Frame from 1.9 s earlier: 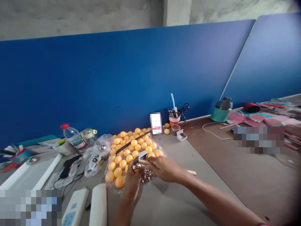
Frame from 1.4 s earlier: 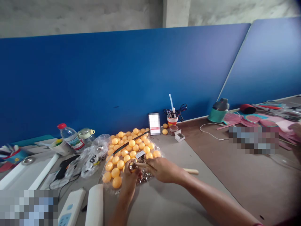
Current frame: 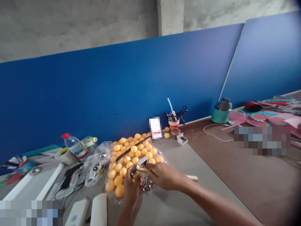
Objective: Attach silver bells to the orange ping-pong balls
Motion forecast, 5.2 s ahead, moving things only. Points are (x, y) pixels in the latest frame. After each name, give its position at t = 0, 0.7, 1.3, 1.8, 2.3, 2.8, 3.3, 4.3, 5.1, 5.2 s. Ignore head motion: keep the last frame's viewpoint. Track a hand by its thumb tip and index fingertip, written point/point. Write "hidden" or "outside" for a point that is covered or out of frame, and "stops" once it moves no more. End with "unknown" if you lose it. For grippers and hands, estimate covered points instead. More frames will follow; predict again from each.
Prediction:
wooden-handled hammer: (165, 174) (171, 179) (171, 177) (170, 179) stops
left hand: (143, 171)/(137, 167) (145, 174)/(140, 169) (142, 172)/(141, 168) (141, 172)/(142, 170) (140, 174)/(142, 170) stops
right hand: (146, 174)/(148, 177) (155, 178)/(157, 181) (156, 179)/(158, 180) (154, 183)/(157, 183) stops

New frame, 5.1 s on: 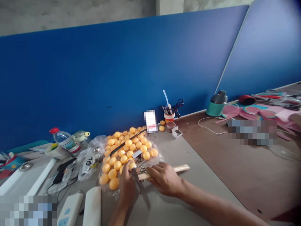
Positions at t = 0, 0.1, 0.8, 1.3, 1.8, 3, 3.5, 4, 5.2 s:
wooden-handled hammer: (162, 173) (163, 172) (163, 172) (165, 169) (164, 171) (163, 171) (162, 173) (163, 172) (170, 158)
right hand: (147, 178)/(147, 175) (148, 177)/(149, 175) (148, 177)/(149, 175) (150, 172)/(151, 172) (149, 175)/(150, 175) (148, 177)/(149, 175) (146, 179)/(147, 176) (148, 178)/(149, 176) (155, 159)/(155, 157)

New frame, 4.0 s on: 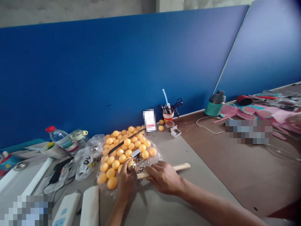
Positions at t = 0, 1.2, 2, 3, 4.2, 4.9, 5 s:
wooden-handled hammer: (162, 171) (169, 157) (180, 153) (179, 155) stops
orange ping-pong ball with silver bells: (131, 165) (129, 163) (132, 168) (133, 167) (136, 166) stops
left hand: (135, 164)/(134, 161) (133, 164)/(131, 159) (135, 165)/(137, 168) (137, 167)/(135, 161) (137, 169)/(135, 162) stops
right hand: (146, 177)/(147, 175) (154, 158)/(153, 156) (167, 146)/(166, 145) (150, 169)/(141, 166) (141, 169)/(136, 166) (142, 171)/(140, 170) (142, 171)/(140, 169)

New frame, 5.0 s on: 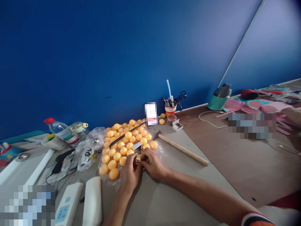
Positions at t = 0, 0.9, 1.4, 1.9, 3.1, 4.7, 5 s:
orange ping-pong ball with silver bells: (138, 159) (129, 156) (133, 157) stops
left hand: (137, 163)/(137, 155) (131, 156)/(130, 151) (133, 156)/(135, 155) (134, 157)/(135, 152) (138, 159)/(137, 151) (136, 156)/(131, 151) (137, 157)/(133, 151)
right hand: (143, 163)/(142, 161) (148, 152)/(144, 149) (148, 157)/(146, 161) (148, 158)/(143, 160) (147, 157)/(140, 158) (143, 158)/(141, 158) (141, 159)/(142, 159)

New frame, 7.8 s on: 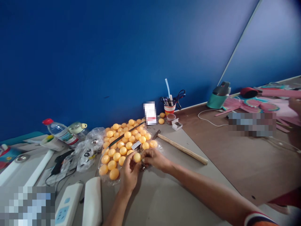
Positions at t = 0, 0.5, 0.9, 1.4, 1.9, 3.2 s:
orange ping-pong ball with silver bells: (137, 158) (137, 158) (138, 159) (136, 157) (128, 156) (129, 158)
right hand: (141, 163)/(143, 162) (141, 163)/(143, 161) (141, 162)/(144, 161) (142, 153)/(147, 152) (144, 153)/(146, 151) (163, 138)/(162, 139)

